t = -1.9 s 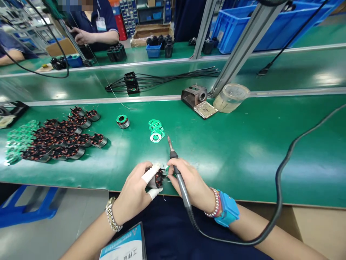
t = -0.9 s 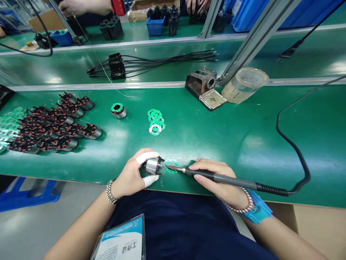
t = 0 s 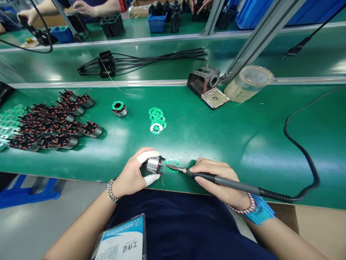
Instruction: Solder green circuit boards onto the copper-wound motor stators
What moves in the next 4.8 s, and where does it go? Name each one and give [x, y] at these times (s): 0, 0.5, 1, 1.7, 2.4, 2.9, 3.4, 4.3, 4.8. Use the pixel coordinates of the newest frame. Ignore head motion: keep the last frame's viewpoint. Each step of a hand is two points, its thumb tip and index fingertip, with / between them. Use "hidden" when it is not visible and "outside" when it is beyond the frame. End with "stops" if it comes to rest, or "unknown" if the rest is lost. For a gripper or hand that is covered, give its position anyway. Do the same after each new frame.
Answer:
soldering iron: [224, 181] [225, 182] [292, 122] [208, 173] [197, 162] [176, 165] [171, 168] [188, 169] [201, 170]
green ring circuit board: [172, 165] [172, 165] [172, 165] [182, 164] [179, 157] [163, 164] [163, 164] [164, 162] [162, 161]
left hand: [157, 174]/[160, 156] [158, 174]/[160, 155] [156, 172]/[159, 155] [166, 176]/[164, 153] [165, 175]/[161, 153] [164, 173]/[165, 153] [163, 173]/[165, 152] [164, 179]/[160, 148] [150, 164]/[152, 159]
right hand: [196, 174]/[190, 173] [197, 174]/[190, 173] [263, 107]/[262, 99] [187, 164]/[184, 163] [176, 162]/[179, 148] [156, 175]/[157, 154] [157, 172]/[154, 159] [167, 170]/[166, 156] [183, 163]/[179, 159]

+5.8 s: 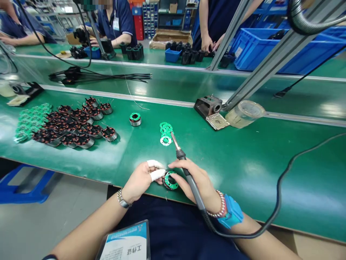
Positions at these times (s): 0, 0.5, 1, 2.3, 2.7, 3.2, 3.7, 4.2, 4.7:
soldering iron: [189, 178] [183, 183] [222, 200] [232, 203] [227, 197] [190, 185] [190, 188] [189, 187] [181, 187]
left hand: [168, 170]/[165, 171] [167, 173]/[164, 177] [168, 175]/[163, 175] [168, 175]/[162, 174] [167, 178]/[163, 174] [158, 173]/[162, 168] [163, 183]/[167, 186] [167, 180]/[163, 181] [168, 177]/[163, 180]
right hand: [174, 174]/[172, 167] [172, 174]/[169, 173] [200, 188]/[192, 179] [202, 188]/[193, 189] [205, 183]/[198, 175] [174, 186]/[173, 172] [172, 184]/[175, 170] [171, 184]/[175, 169] [171, 176]/[166, 174]

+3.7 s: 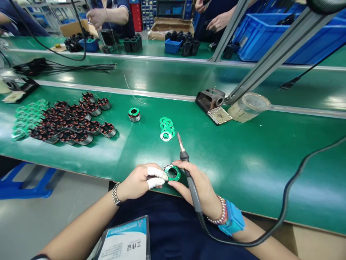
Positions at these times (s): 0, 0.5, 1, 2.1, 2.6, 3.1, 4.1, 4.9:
soldering iron: [191, 183] [190, 183] [182, 182] [227, 198] [224, 191] [190, 179] [182, 184] [223, 205]
left hand: [164, 179]/[168, 181] [167, 176]/[164, 176] [169, 173]/[164, 175] [163, 173]/[161, 175] [164, 173]/[162, 174] [167, 192]/[169, 192] [167, 174]/[165, 177] [166, 172]/[163, 174]
right hand: [173, 180]/[176, 166] [172, 179]/[176, 164] [172, 171]/[167, 169] [196, 183]/[186, 184] [197, 179]/[190, 173] [176, 177]/[170, 170] [172, 171]/[167, 168] [198, 190]/[188, 187]

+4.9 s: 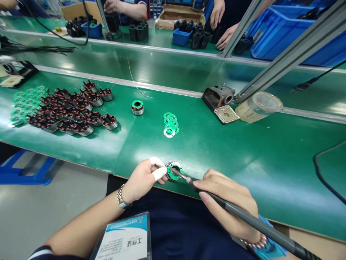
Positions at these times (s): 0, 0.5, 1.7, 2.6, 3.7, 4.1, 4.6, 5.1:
soldering iron: [230, 207] [236, 208] [190, 183] [200, 181] [200, 181] [200, 180] [193, 179] [233, 152]
copper-wound motor stator: [174, 173] [174, 172] [173, 170] [176, 169] [178, 171] [179, 171] [176, 167] [136, 120]
green ring circuit board: [175, 171] [175, 171] [174, 169] [177, 167] [181, 169] [180, 169] [177, 165] [137, 117]
left hand: [168, 169]/[165, 171] [168, 168]/[165, 170] [164, 169]/[164, 170] [163, 167]/[169, 165] [166, 174]/[172, 166] [167, 171]/[171, 170] [170, 177]/[173, 165] [143, 124]/[140, 97]
right hand: [202, 189]/[193, 186] [208, 190]/[198, 185] [175, 176]/[175, 168] [181, 174]/[182, 161] [182, 177]/[184, 161] [181, 177]/[183, 162] [177, 172]/[178, 159] [215, 144]/[221, 132]

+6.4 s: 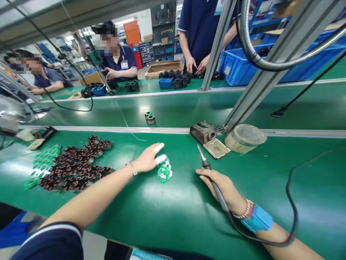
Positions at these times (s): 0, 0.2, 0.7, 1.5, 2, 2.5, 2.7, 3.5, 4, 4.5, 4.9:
soldering iron: [214, 185] [201, 181] [180, 190] [194, 231] [176, 234] [174, 237] [175, 241] [194, 251] [189, 254] outside [231, 258]
copper-wound motor stator: [107, 172] [107, 172] [107, 174] [147, 212] [151, 218] [152, 217] [150, 219] [151, 230] [155, 237] [156, 216] [157, 216]
green ring circuit board: hidden hidden [174, 178] [184, 215] [169, 218] [170, 218] [171, 219] [174, 219] [172, 219] [175, 218] [175, 218]
small pile of green ring boards: [164, 170] [176, 172] [173, 173] stops
left hand: [165, 154]/[164, 143] [179, 177]/[175, 158] [109, 178]/[104, 167] [139, 236]/[140, 193] [155, 229]/[152, 206] [147, 236]/[145, 199] [156, 234]/[156, 203] [160, 249]/[154, 213] [162, 256]/[160, 223] [159, 230]/[158, 205] [159, 229]/[158, 206]
right hand: [202, 176]/[197, 172] [193, 176]/[189, 171] [173, 187]/[169, 180] [185, 223]/[179, 217] [167, 224]/[162, 220] [166, 225]/[160, 222] [167, 227]/[161, 225] [179, 232]/[174, 229] [175, 238]/[171, 238] [198, 236]/[191, 229] [199, 232]/[193, 231]

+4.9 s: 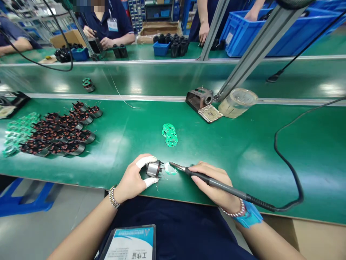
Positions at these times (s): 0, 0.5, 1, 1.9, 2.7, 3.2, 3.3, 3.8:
soldering iron: [219, 185] [216, 184] [217, 183] [216, 184] [264, 141] [251, 151] [219, 171] [201, 175]
right hand: [193, 173]/[188, 173] [191, 174]/[186, 173] [192, 175]/[187, 174] [190, 176]/[185, 176] [240, 130]/[238, 122] [224, 134]/[220, 127] [201, 159]/[196, 156] [183, 164]/[183, 159]

